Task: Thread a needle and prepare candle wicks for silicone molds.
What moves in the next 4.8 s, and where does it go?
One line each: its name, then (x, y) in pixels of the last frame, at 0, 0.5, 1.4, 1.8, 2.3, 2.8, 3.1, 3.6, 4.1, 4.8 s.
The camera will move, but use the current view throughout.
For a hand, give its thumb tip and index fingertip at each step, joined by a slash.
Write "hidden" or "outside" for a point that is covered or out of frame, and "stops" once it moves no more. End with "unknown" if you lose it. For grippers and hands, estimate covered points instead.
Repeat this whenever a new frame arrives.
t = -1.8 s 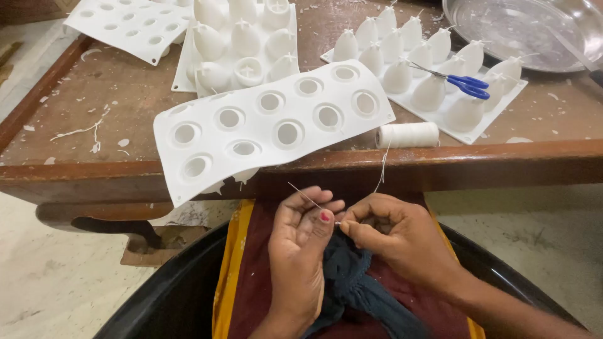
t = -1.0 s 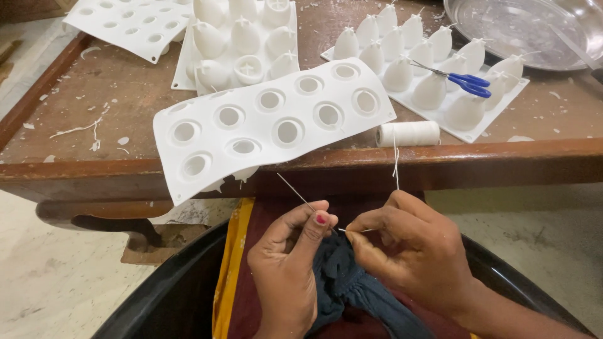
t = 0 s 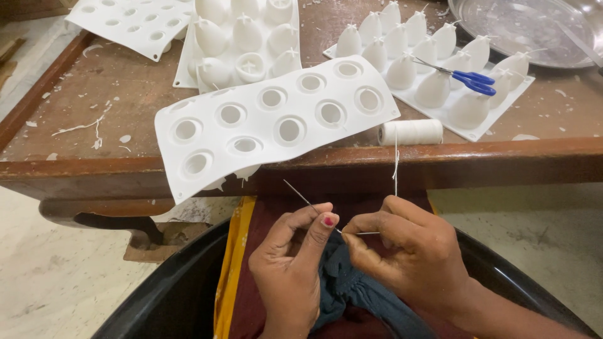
long metal needle: (311, 204) (314, 208) (316, 212) (316, 211) (318, 210) (319, 209) (319, 209) stops

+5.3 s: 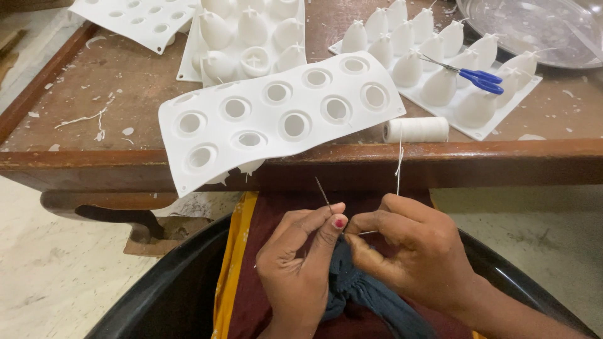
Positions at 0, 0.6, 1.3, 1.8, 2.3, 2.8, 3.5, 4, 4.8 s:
long metal needle: (330, 205) (330, 205) (332, 204) (343, 197) (367, 188) (403, 215) (401, 213) (378, 198) (285, 221)
strand of white wick thread: (399, 185) (396, 184) (395, 183) (394, 179) (395, 179) (395, 183) (394, 176) (392, 172) (346, 175)
left hand: (341, 219)/(339, 208) (341, 219)/(339, 206) (343, 218)/(341, 208) (348, 217)/(346, 199) (340, 216)/(338, 218) (332, 223)/(339, 221) (365, 236)/(349, 207) (349, 226)/(355, 212) (308, 226)/(306, 221)
right hand: (352, 241)/(352, 224) (354, 242)/(351, 225) (357, 242)/(356, 229) (358, 237)/(355, 226) (356, 232)/(351, 228) (365, 212)/(352, 227) (364, 214)/(355, 217) (359, 230)/(354, 209) (415, 144)/(419, 113)

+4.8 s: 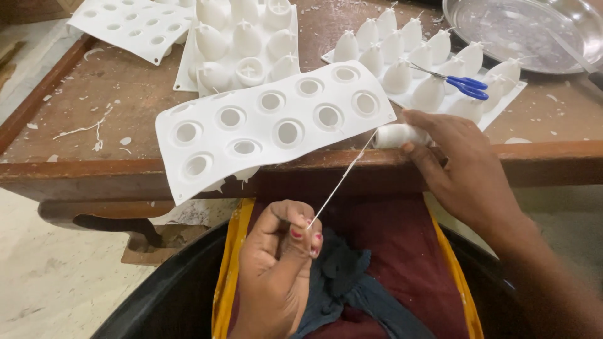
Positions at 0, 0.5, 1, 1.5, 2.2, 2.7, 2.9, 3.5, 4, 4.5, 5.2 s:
white silicone mold with oval openings: (274, 121) (274, 121) (274, 121) (274, 121) (274, 121) (274, 121) (274, 121) (273, 124) (274, 111) (289, 116) (287, 118)
long metal needle: (285, 224) (225, 218) (241, 215) (200, 207) (328, 216) (342, 237) (365, 215) (387, 186) (382, 188) (340, 213) (308, 204)
spool of white thread: (403, 137) (422, 129) (426, 141) stops
strand of white wick thread: (342, 179) (331, 220) (352, 207) (331, 215) (378, 228) (402, 193) (402, 191) (422, 185) (420, 186) (408, 198) (403, 197)
left hand: (306, 228)/(305, 224) (263, 226)/(258, 225) (273, 226)/(268, 223) (244, 218)/(236, 214) (323, 230)/(326, 230) (341, 244)/(326, 232) (344, 245)/(333, 225) (285, 186)/(286, 174) (276, 124)/(270, 115) (281, 122)/(279, 120) (284, 126)/(284, 123)
right hand: (408, 148)/(411, 118) (406, 155)/(406, 148) (338, 258)/(313, 221) (344, 258)/(321, 211) (381, 250)/(368, 214) (345, 250)/(336, 241) (350, 243)/(344, 241) (367, 219)/(366, 216) (366, 223)/(367, 218) (341, 249)/(333, 240) (312, 239)/(302, 232)

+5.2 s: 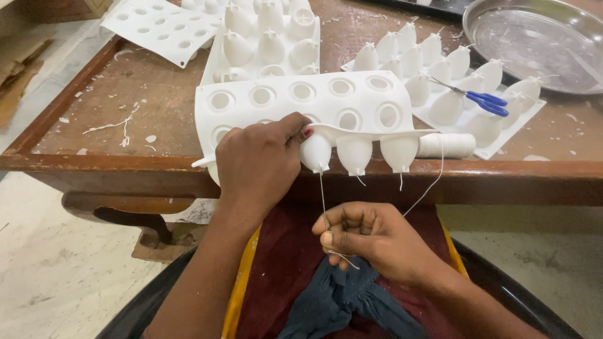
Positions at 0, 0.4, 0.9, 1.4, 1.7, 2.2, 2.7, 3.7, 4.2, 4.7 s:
white silicone mold with oval openings: (309, 120) (309, 120) (310, 123) (313, 128) (317, 130) (320, 141) (324, 154) stops
long metal needle: (324, 203) (326, 202) (326, 205) (327, 191) (328, 192) (322, 164) (323, 180) stops
strand of white wick thread: (418, 201) (419, 203) (419, 200) (424, 197) (423, 198) (414, 203) (347, 227) stops
left hand: (306, 127)/(306, 124) (305, 127)/(305, 126) (304, 138)/(311, 127) (294, 146)/(316, 133) (302, 159)/(316, 147) (301, 177)/(314, 165) (306, 201)/(318, 193) (81, 150)/(83, 154) (311, 185)/(315, 177) (138, 149)/(120, 139)
right hand: (327, 237)/(317, 231) (329, 238)/(320, 232) (332, 238)/(319, 233) (332, 210)/(321, 206) (335, 208)/(328, 203) (333, 210)/(327, 200) (342, 216)/(334, 207) (340, 212)/(334, 207) stops

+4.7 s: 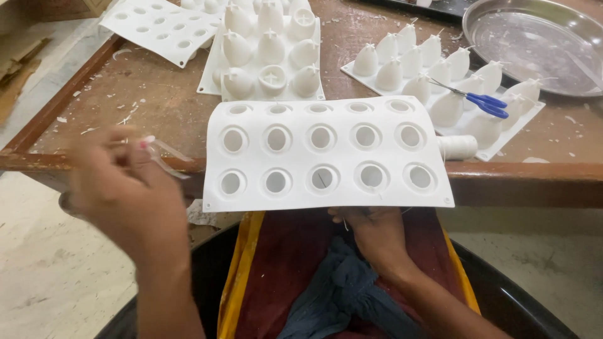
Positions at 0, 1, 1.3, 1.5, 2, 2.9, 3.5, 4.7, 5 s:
white silicone mold with oval openings: (323, 150) (324, 150) (323, 150) (324, 149) (321, 150) (326, 152) (326, 135) (315, 126) (315, 125)
long metal needle: (321, 180) (310, 167) (306, 162) (303, 159) (281, 153) hidden hidden hidden hidden
strand of white wick thread: (346, 224) (347, 225) (343, 225) (333, 213) (304, 175) (343, 186) (368, 193) (376, 207) (376, 207)
blue-handled scissors: (472, 98) (472, 98) (472, 98) (472, 98) (472, 98) (472, 98) (472, 98) (532, 49) (333, 177)
left hand: (138, 147)/(119, 137) (326, 187)/(318, 178) (322, 171)/(317, 163) (299, 152)/(301, 154) (256, 123)/(270, 132) (326, 200)/(324, 179) (337, 150)/(320, 144) (326, 113)/(323, 137) (326, 113)/(318, 143)
right hand: (343, 209)/(334, 205) (344, 207)/(338, 198) (340, 203)/(337, 195) (338, 201)/(332, 188) (336, 202)/(333, 193) (353, 207)/(352, 209) (379, 196)/(373, 187) (545, 66)/(550, 56) (362, 170)/(359, 158)

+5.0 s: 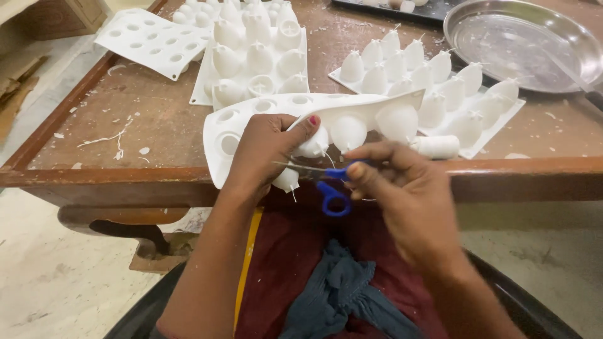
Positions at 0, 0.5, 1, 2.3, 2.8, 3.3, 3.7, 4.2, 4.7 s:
white silicone mold with oval openings: (307, 130) (304, 128) (301, 126) (297, 124) (297, 126) (300, 133) (300, 138) (293, 141) (292, 147)
blue-handled scissors: (325, 179) (270, 210) (313, 205) (324, 196) (327, 204) (442, 130) (458, 86) (442, 97) (429, 101)
left hand: (317, 119)/(311, 147) (313, 119)/(309, 140) (310, 117)/(311, 140) (308, 115)/(309, 135) (309, 116)/(311, 137) (337, 182)/(305, 144) (272, 201)/(264, 168) (245, 199)/(245, 159) (361, 224)/(380, 235)
right hand: (353, 171)/(350, 160) (283, 227)/(290, 205) (296, 229)/(301, 224) (338, 204)/(316, 231) (340, 214)/(313, 239) (427, 152)/(442, 147) (459, 105)/(474, 95) (453, 110)/(459, 89) (459, 116)/(435, 99)

